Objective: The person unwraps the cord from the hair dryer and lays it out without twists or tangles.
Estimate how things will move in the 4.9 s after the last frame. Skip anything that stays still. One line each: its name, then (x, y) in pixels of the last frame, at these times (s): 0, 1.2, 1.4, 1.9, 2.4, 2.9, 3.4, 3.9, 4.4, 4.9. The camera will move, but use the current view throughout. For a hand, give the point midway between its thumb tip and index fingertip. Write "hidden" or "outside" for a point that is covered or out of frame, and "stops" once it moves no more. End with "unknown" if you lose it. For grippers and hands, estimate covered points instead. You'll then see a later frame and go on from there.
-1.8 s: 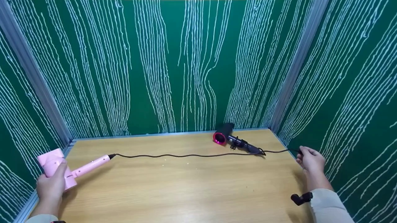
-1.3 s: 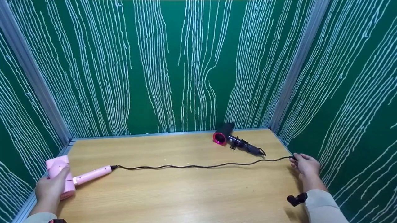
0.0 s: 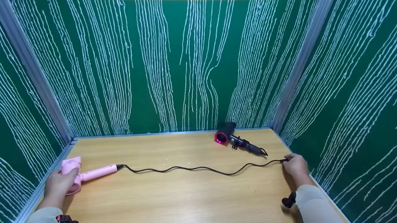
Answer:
left hand: (76, 167) (75, 168) (75, 168) (77, 170) (76, 170) (78, 165) (118, 148) (165, 148) (200, 155) (220, 164)
right hand: (292, 159) (295, 160) (294, 161) (296, 157) (293, 159) (294, 156) (284, 147) (269, 146) (260, 148) (256, 149)

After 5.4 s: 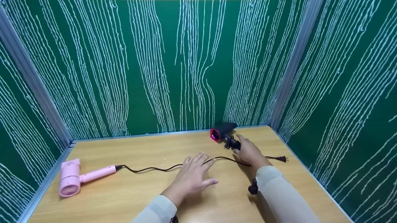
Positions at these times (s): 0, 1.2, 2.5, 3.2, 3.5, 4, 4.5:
black hair dryer with magenta ring and cord: (225, 134) (225, 134) (186, 133) (160, 158) (158, 165) (158, 167) (161, 168)
left hand: (225, 167) (223, 170) (173, 148) (157, 149) (161, 152) (163, 154) (169, 154)
right hand: (244, 141) (239, 142) (211, 146) (193, 166) (189, 171) (188, 170) (189, 166)

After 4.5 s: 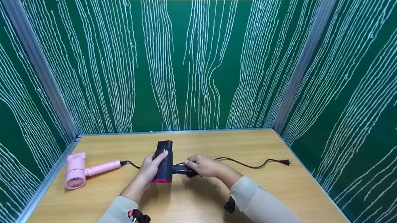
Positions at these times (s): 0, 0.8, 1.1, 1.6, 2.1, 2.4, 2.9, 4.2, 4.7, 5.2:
black hair dryer with magenta ring and cord: (166, 165) (169, 168) (166, 165) (162, 158) (157, 151) (157, 149) (159, 152) (160, 161) (158, 158) (156, 156)
left hand: (175, 152) (178, 156) (176, 153) (169, 146) (162, 139) (162, 137) (162, 138) (169, 147) (166, 145) (162, 141)
right hand: (193, 164) (193, 148) (194, 144) (193, 144) (189, 157) (189, 166) (192, 166) (198, 147) (197, 148) (196, 154)

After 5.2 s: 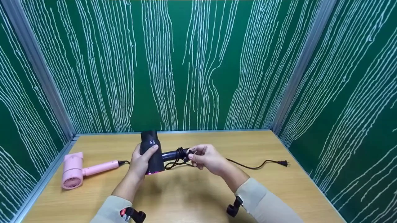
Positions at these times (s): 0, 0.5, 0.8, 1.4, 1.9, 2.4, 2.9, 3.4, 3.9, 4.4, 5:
black hair dryer with magenta ring and cord: (155, 156) (155, 155) (156, 154) (159, 155) (158, 159) (159, 165) (159, 167) (157, 163) (153, 157) stops
left hand: (161, 142) (160, 140) (161, 139) (165, 141) (165, 143) (168, 149) (169, 152) (166, 150) (158, 144) (154, 141) (152, 140)
right hand: (195, 155) (195, 162) (196, 164) (198, 164) (203, 158) (202, 149) (204, 141) (201, 141) (200, 144) (200, 149) (203, 150)

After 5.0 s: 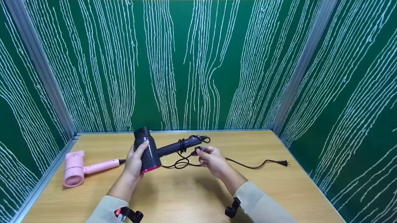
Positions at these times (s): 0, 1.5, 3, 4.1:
black hair dryer with magenta ring and cord: (151, 153) (150, 156) (149, 153) (153, 166)
left hand: (152, 139) (155, 143) (151, 139) (161, 150)
right hand: (203, 149) (203, 133) (206, 144) (206, 141)

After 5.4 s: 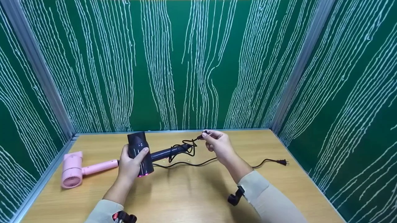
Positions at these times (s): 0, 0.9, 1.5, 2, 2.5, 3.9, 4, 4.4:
black hair dryer with magenta ring and cord: (145, 158) (145, 156) (144, 155) (144, 154) (147, 157) (150, 168) (150, 168) (145, 160)
left hand: (150, 144) (147, 142) (147, 141) (146, 139) (150, 142) (162, 154) (160, 153) (153, 145)
right hand: (210, 133) (211, 137) (210, 141) (209, 144) (211, 145) (213, 129) (214, 129) (216, 127)

